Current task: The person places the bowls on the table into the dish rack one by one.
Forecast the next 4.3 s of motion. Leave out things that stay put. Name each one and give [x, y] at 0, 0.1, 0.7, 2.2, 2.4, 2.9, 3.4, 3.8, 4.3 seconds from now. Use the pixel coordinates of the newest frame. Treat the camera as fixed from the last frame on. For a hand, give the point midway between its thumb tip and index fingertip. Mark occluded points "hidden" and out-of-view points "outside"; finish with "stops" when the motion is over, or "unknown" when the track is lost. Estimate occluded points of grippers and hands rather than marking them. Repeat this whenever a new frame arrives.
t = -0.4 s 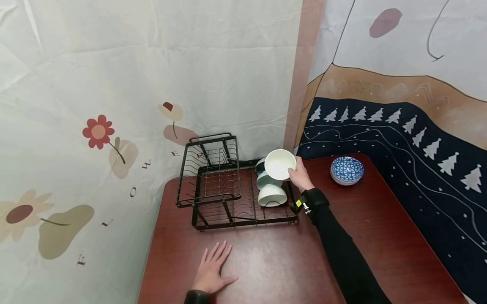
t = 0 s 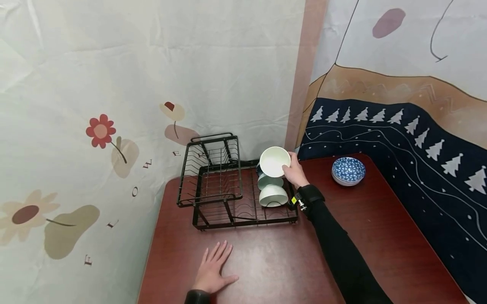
cream white bowl: [275, 161] [274, 160] [255, 158] [238, 170] [237, 170] [237, 172] [241, 171] stops
right hand: [287, 159] [285, 158] [262, 152] [245, 175] [243, 169] [243, 168] [244, 167] [258, 158] [330, 153]

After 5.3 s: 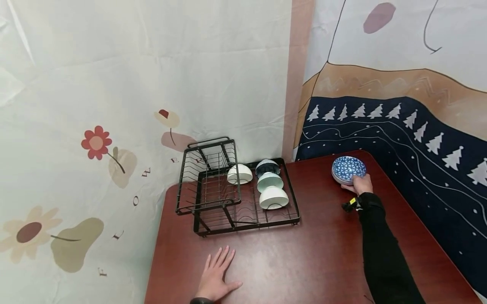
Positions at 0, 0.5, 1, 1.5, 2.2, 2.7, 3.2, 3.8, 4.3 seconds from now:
blue patterned bowl: [348, 169] [344, 172] [327, 183] [323, 188] [331, 178] [331, 174] [319, 179] [291, 206] [281, 212]
lavender bowl: [345, 182] [342, 185] [325, 197] stops
left hand: [240, 269] [240, 268] [240, 268] [240, 269] [240, 269] [240, 268] [241, 262] [275, 214] [272, 207]
right hand: [367, 175] [365, 174] [344, 183] [341, 185] [350, 171] [349, 167] [335, 170] [300, 194] [290, 199]

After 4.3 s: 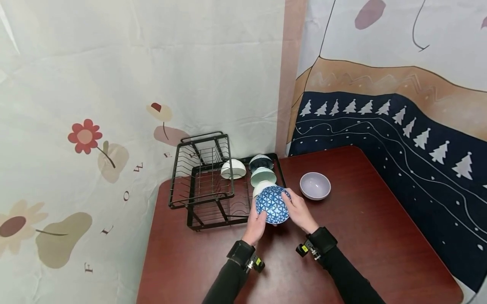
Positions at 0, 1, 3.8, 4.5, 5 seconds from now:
blue patterned bowl: [273, 205] [249, 174] [239, 181] [237, 180] [233, 183]
left hand: [265, 201] [244, 176] [240, 175] [240, 175] [262, 185]
right hand: [282, 193] [318, 211] [329, 215] stops

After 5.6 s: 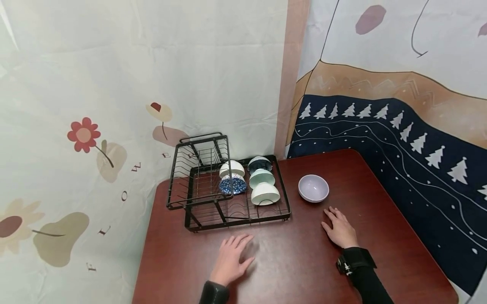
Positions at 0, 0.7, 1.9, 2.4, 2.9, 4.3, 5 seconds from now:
lavender bowl: [313, 188] [313, 188] [318, 190] [313, 191] [300, 197] [272, 216] [273, 216]
left hand: [255, 249] [250, 263] [250, 263] [250, 263] [250, 251] [265, 218] [265, 216]
right hand: [327, 219] [330, 215] [332, 193] [326, 192] [312, 197] [282, 210] [281, 208]

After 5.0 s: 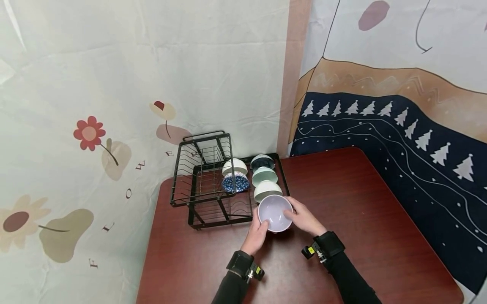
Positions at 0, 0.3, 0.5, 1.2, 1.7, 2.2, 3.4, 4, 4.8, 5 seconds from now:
lavender bowl: [275, 214] [272, 210] [264, 205] [245, 188] [243, 185] [242, 185] [241, 194] [243, 194] [237, 195] [237, 195]
left hand: [267, 214] [263, 211] [256, 205] [237, 192] [238, 185] [238, 177] [237, 183] [241, 192] [248, 192] [250, 194]
right hand: [283, 205] [296, 198] [313, 197] [329, 210] [328, 211] unknown

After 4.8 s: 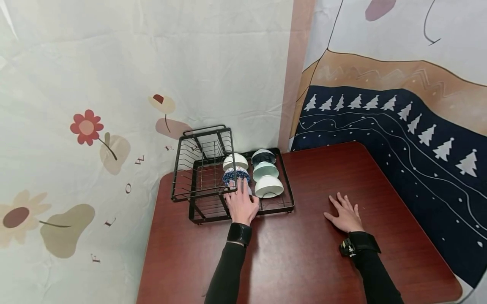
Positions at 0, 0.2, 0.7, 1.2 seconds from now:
left hand: [250, 187] [251, 189] [253, 212] [228, 232]

